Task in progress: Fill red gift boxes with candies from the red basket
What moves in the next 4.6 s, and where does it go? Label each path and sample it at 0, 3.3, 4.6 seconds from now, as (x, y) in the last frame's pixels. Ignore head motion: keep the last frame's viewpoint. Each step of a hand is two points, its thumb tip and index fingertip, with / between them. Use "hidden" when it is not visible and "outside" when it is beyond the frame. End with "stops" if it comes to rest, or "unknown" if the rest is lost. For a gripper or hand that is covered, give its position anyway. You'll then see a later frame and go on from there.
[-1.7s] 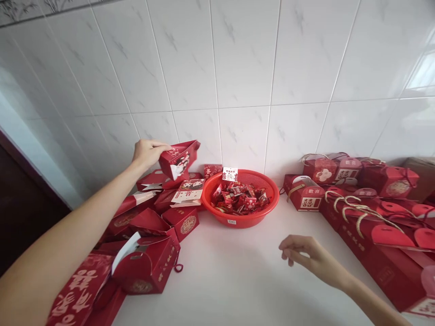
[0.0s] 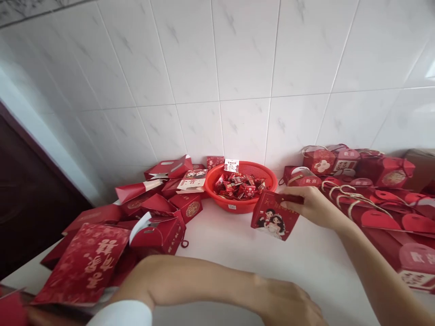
dark red gift box with wedding couple picture: (275, 216) (274, 223) (289, 209)
cream and red gift box with cartoon couple: (192, 180) (193, 173) (258, 238)
left hand: outside (189, 153)/(193, 152) (261, 212)/(264, 221)
right hand: (280, 201)/(276, 199) (285, 199)/(269, 193) (297, 189)/(296, 191)

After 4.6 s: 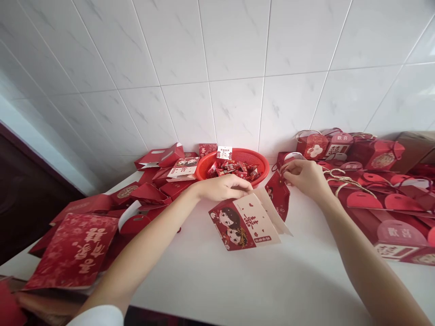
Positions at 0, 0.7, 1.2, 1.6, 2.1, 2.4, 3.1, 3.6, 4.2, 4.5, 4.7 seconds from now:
dark red gift box with wedding couple picture: (277, 194) (282, 179) stops
cream and red gift box with cartoon couple: (246, 222) (254, 209) (249, 212) (254, 219) (247, 218) (249, 218) (246, 215) stops
bunch of red wrapped candies: hidden hidden hidden hidden hidden hidden hidden (237, 165) (244, 155) (257, 152) (258, 154)
left hand: (249, 197)/(251, 205) (245, 187)/(251, 186) (244, 187)/(248, 185) (250, 190)/(248, 189) (236, 201)/(252, 193) (229, 216)/(258, 200) (235, 168)/(237, 165) (240, 164)/(233, 168) (237, 166)/(239, 161) (244, 176)/(251, 174) (237, 174)/(244, 176)
right hand: (287, 174)/(286, 176) (276, 173)/(274, 176) (257, 187)/(271, 200) (259, 185)/(273, 193) (257, 190)/(248, 188) (270, 213)/(251, 212) (258, 196)/(251, 205) (261, 167)/(258, 168) (243, 155)/(247, 159) (255, 152)/(257, 155) (257, 152)/(259, 155)

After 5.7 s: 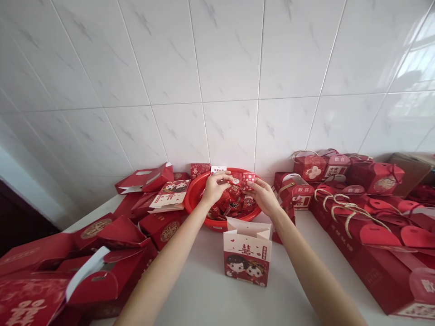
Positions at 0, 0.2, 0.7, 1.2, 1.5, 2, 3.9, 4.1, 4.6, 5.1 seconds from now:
left hand: (231, 184)/(233, 180) (228, 183)/(234, 184) (237, 206)/(242, 201) (240, 211)/(238, 208) (239, 178)/(233, 186) (239, 178)/(235, 184) (221, 189)/(218, 178) (217, 182)/(212, 173) (215, 183)/(211, 180) (216, 208)/(215, 207)
right hand: (247, 181)/(248, 182) (247, 181)/(248, 183) (251, 178)/(254, 180) (255, 179)/(257, 182) (253, 179)/(255, 180) (248, 180)/(248, 181) stops

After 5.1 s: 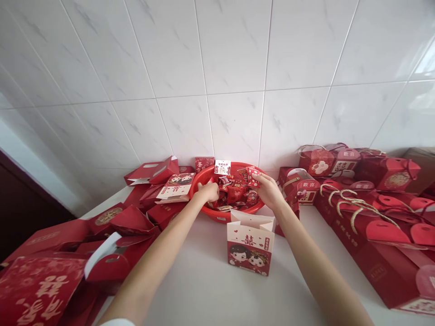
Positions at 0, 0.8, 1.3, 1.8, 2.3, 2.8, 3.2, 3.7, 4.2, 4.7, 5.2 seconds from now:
bunch of red wrapped candies: (251, 177) (251, 177) (251, 177) (251, 178) (252, 177) (253, 167) (271, 167) (255, 187) (251, 200) (248, 205) (250, 214)
left hand: (220, 200)/(219, 199) (228, 195)/(229, 192) (230, 178)/(230, 180) (230, 176)/(228, 180) (228, 173)/(228, 179) (232, 178)/(234, 181) (238, 194)/(241, 191) (247, 224)/(247, 216) (247, 230)/(250, 215) (247, 230)/(253, 212) (246, 230)/(254, 209)
right hand: (251, 174)/(249, 173) (251, 174)/(248, 174) (251, 174)/(250, 174) (251, 174)/(250, 173) (254, 172)/(252, 172) (260, 164)/(255, 161) (269, 165)/(261, 161) (251, 195)/(250, 193) (249, 205)/(257, 211) (250, 209)/(258, 218) (251, 213)/(255, 221)

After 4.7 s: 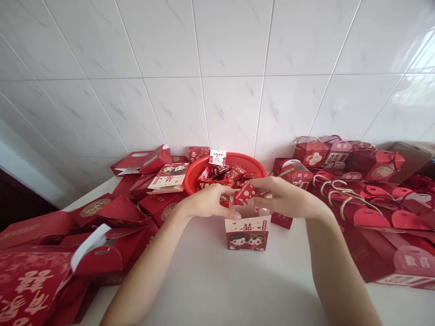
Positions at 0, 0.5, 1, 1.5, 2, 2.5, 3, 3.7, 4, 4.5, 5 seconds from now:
cream and red gift box with cartoon couple: (247, 229) (247, 229) (248, 229) (252, 224) (238, 198) (243, 203) (242, 205) (243, 202) (239, 198) (252, 205) hidden
bunch of red wrapped candies: (245, 195) (247, 204) hidden hidden hidden hidden hidden hidden hidden hidden hidden
left hand: (243, 220)/(249, 202) (242, 219)/(250, 199) (242, 220)/(249, 198) (240, 213)/(247, 202) (226, 175)/(232, 167) (229, 179)/(226, 157) (226, 178)/(229, 174) (230, 174)/(225, 184) (228, 171)/(210, 187) (226, 169)/(215, 185) (243, 181)/(244, 189)
right hand: (248, 199)/(256, 207) (248, 203)/(252, 211) (250, 204)/(250, 209) (255, 184)/(252, 183) (250, 179)/(245, 166) (253, 179)/(247, 171) (258, 161)/(257, 180) (255, 163)/(252, 172) (254, 167)/(254, 172) (257, 166)/(260, 174) (328, 134)/(315, 144)

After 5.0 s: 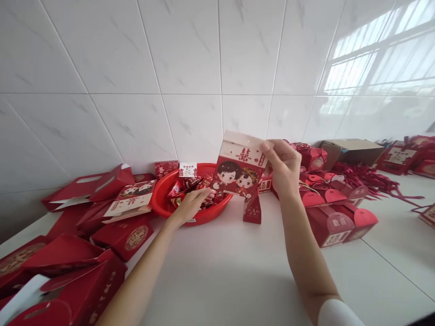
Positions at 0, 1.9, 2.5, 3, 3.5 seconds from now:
dark red gift box with wedding couple picture: (252, 206) (252, 206) (252, 206) (249, 206) (242, 214)
cream and red gift box with cartoon couple: (241, 166) (383, 213) (376, 213) stops
left hand: (213, 190)/(216, 197) (218, 202)/(220, 204) (217, 202)/(220, 203) (217, 202)/(220, 203) (226, 208)/(226, 197)
right hand: (265, 143)/(261, 150) (388, 205)/(395, 201) (264, 184)/(264, 180) (248, 178)/(255, 183) (239, 181)/(249, 189)

